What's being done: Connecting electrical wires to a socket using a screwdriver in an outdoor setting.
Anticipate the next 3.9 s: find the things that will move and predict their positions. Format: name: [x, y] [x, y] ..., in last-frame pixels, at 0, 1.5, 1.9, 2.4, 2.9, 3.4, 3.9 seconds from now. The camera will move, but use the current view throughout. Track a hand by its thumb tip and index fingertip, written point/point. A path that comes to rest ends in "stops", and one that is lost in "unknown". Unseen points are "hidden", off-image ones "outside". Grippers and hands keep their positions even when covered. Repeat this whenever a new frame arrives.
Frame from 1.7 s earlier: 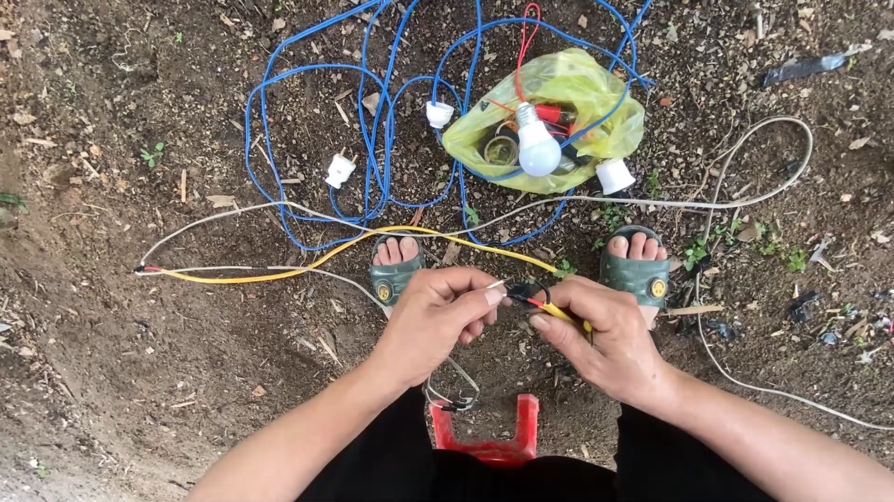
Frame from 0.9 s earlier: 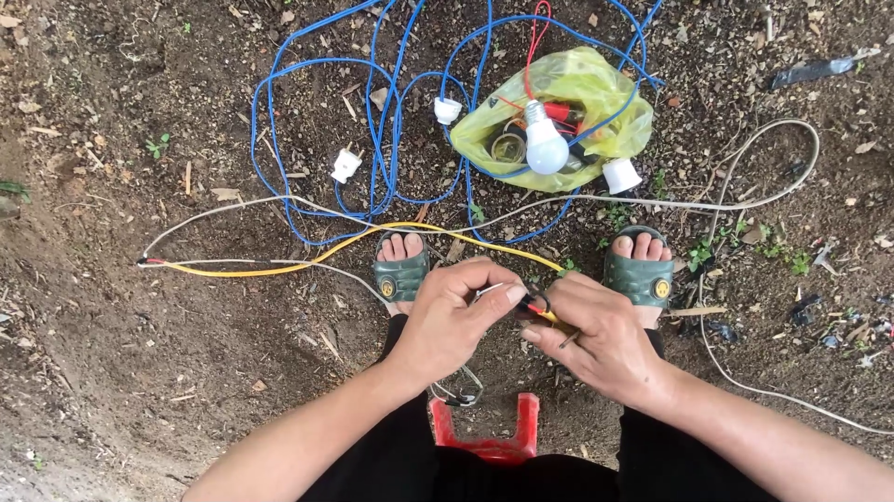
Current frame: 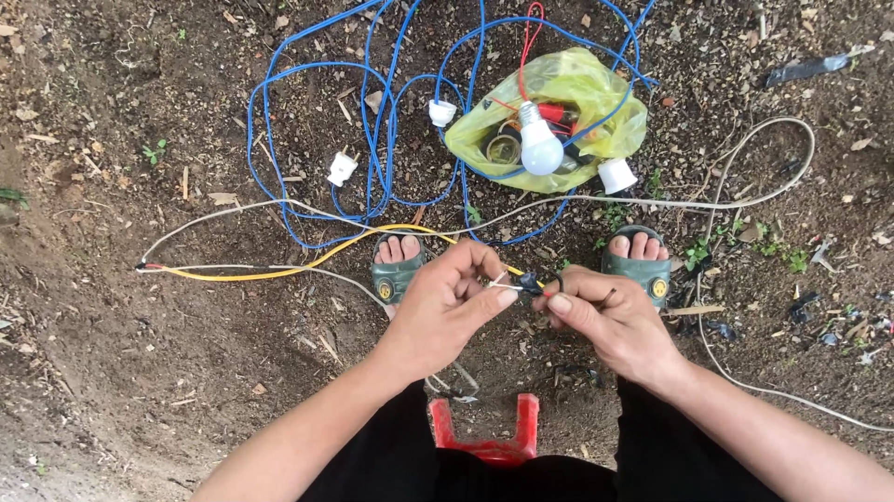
yellow and red screwdriver: [609, 296] [600, 287] [576, 309] [577, 310] [584, 314] [591, 319] [591, 317]
left hand: [509, 293]/[501, 282] [506, 321]/[527, 284] [514, 308]/[509, 283] [512, 302]/[516, 296] [511, 296]/[523, 298] [512, 302]/[522, 307] [517, 310]/[533, 316]
right hand: [554, 298]/[542, 322] [542, 288]/[536, 314] [525, 327]/[520, 316] [530, 324]/[524, 289] [515, 332]/[504, 287] [536, 316]/[529, 314] [544, 316]/[540, 317]

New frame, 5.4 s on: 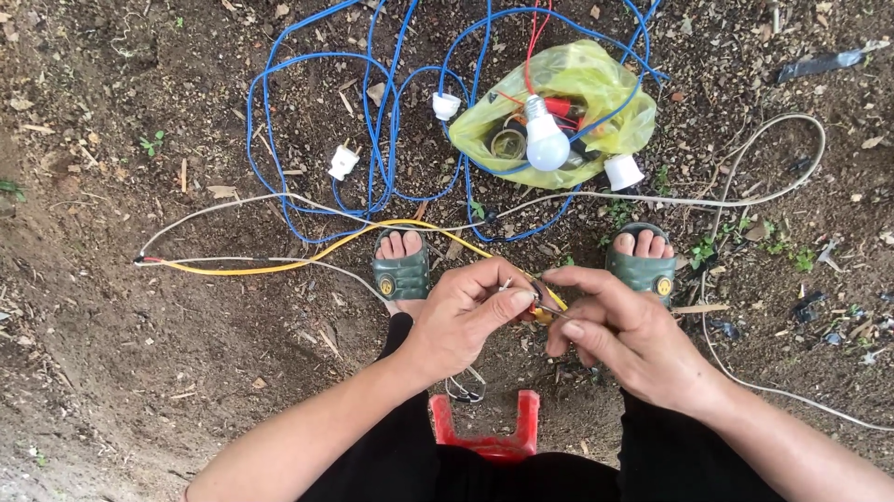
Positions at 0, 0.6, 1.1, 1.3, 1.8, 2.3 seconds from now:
yellow and red screwdriver: [559, 314] [552, 315] [581, 310] [592, 308] [626, 294] [659, 281]
left hand: [531, 297]/[537, 302] [535, 307]/[538, 320] [521, 291]/[527, 301] [522, 286]/[532, 288] [527, 293]/[538, 304] [472, 247]/[489, 245]
right hand: [565, 329]/[545, 280] [569, 330]/[545, 307] [612, 290]/[593, 251] [547, 326]/[545, 285] [584, 292]/[586, 314] [648, 227]/[628, 239]

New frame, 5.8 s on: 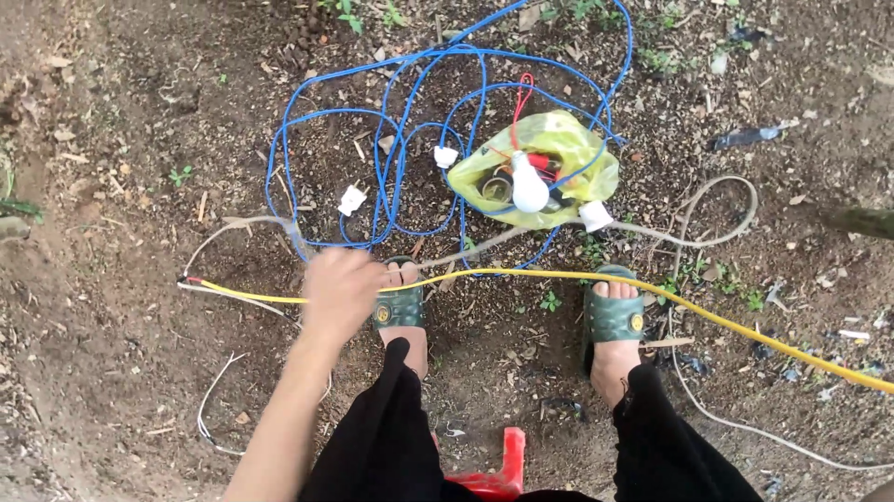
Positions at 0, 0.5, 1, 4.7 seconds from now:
yellow cable: hidden [517, 248] [498, 285] [553, 272]
long grey-beige cable: [503, 237] [399, 301] [326, 345] [197, 341]
yellow and red screwdriver: hidden [839, 376] [778, 373] [844, 386]

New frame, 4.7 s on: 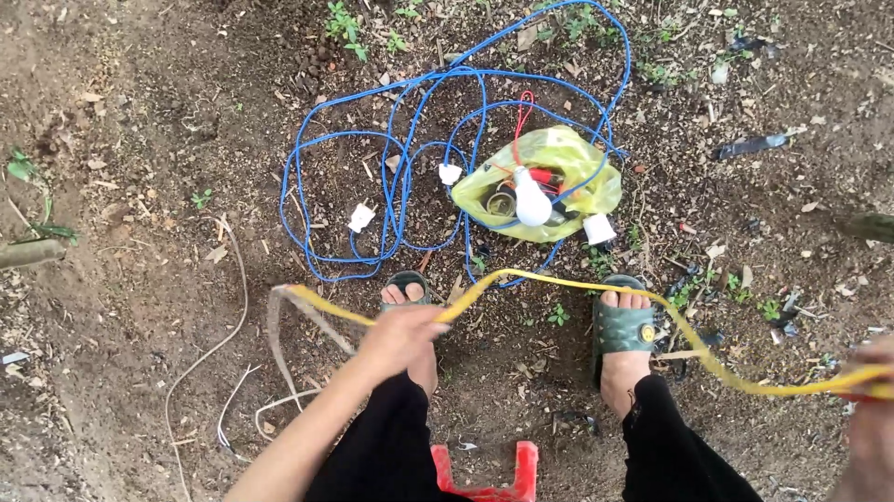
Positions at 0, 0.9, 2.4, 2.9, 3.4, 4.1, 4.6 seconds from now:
yellow cable: [559, 280] [621, 298] [625, 308] [448, 363] [352, 393] [329, 354] [333, 366]
short white wire: [286, 400] [349, 351] [360, 389] [314, 425] [263, 463] [230, 413] [230, 413]
yellow and red screwdriver: [866, 395] hidden [679, 313] [616, 353] [625, 316] [619, 315] [612, 327]
left hand: [443, 325]/[453, 320] [385, 283]/[395, 274] [311, 311]/[327, 305] unknown
right hand: [878, 354]/[857, 352] [742, 328]/[739, 310] [665, 323]/[670, 319] [606, 370]/[616, 352] [619, 327]/[607, 316] [614, 327]/[602, 318] [600, 337]/[597, 319]

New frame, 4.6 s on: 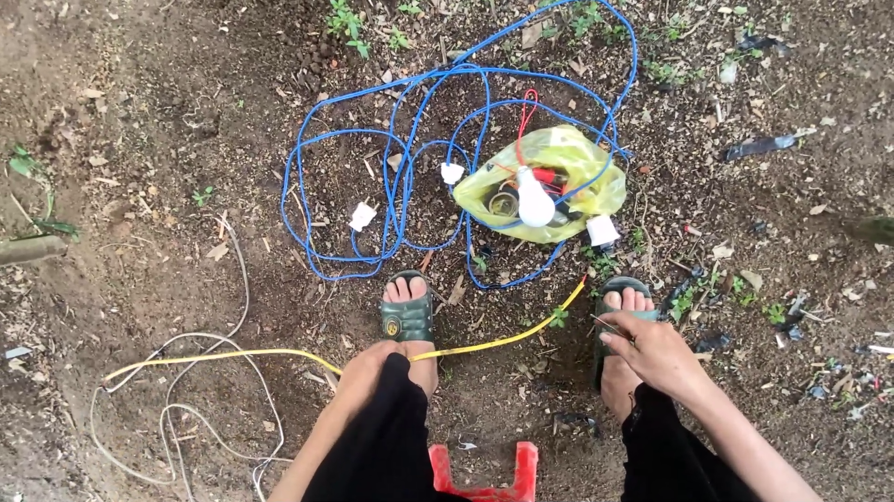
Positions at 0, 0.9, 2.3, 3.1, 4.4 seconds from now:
yellow cable: [328, 365] [237, 372] stops
yellow and red screwdriver: [612, 328] [611, 328] [615, 335] [599, 158] [568, 354]
blue cable with white plug and socket: [405, 195] [405, 195] [422, 193] [413, 196] [426, 187]
left hand: [401, 357]/[405, 359] [305, 356]/[297, 339] [481, 307]/[479, 322] [452, 292]/[467, 285] [545, 361]/[551, 355]
right hand: [600, 338]/[598, 319] [601, 339]/[593, 322] [597, 340]/[586, 332] [595, 177]/[598, 163] [563, 357]/[577, 355]

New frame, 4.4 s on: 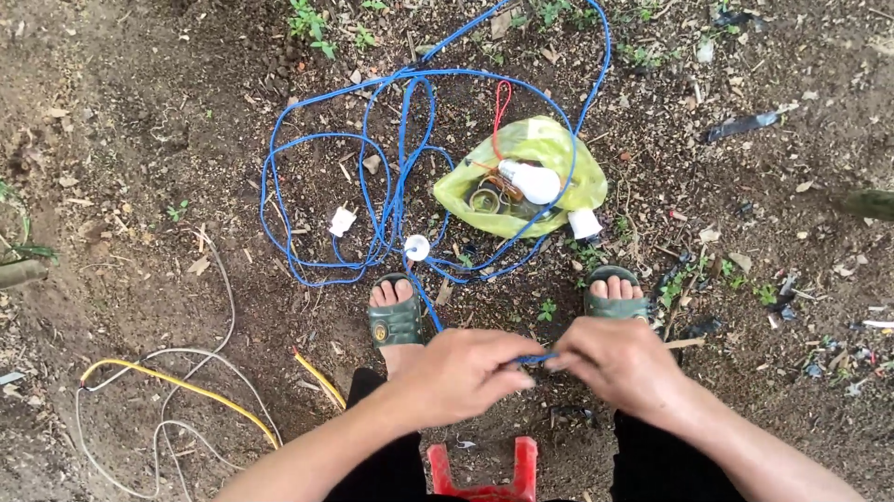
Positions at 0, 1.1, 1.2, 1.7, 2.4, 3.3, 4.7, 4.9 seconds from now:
yellow and red screwdriver: [556, 357] [563, 345] [575, 365] [534, 355] [586, 304] [584, 298] [605, 334] [567, 368]
left hand: [530, 368]/[537, 360] [513, 330]/[505, 334] [511, 327]/[502, 336] [505, 338]/[496, 350] [483, 327]/[488, 349] [499, 329]/[500, 344] [511, 329]/[517, 340] [509, 328]/[518, 341]
right hand: [551, 361]/[565, 357] [531, 350]/[537, 366] [538, 351]/[545, 376] [522, 342]/[527, 327] [550, 345]/[556, 364] [549, 330]/[553, 351] [556, 336]/[550, 317] [537, 345]/[533, 326]

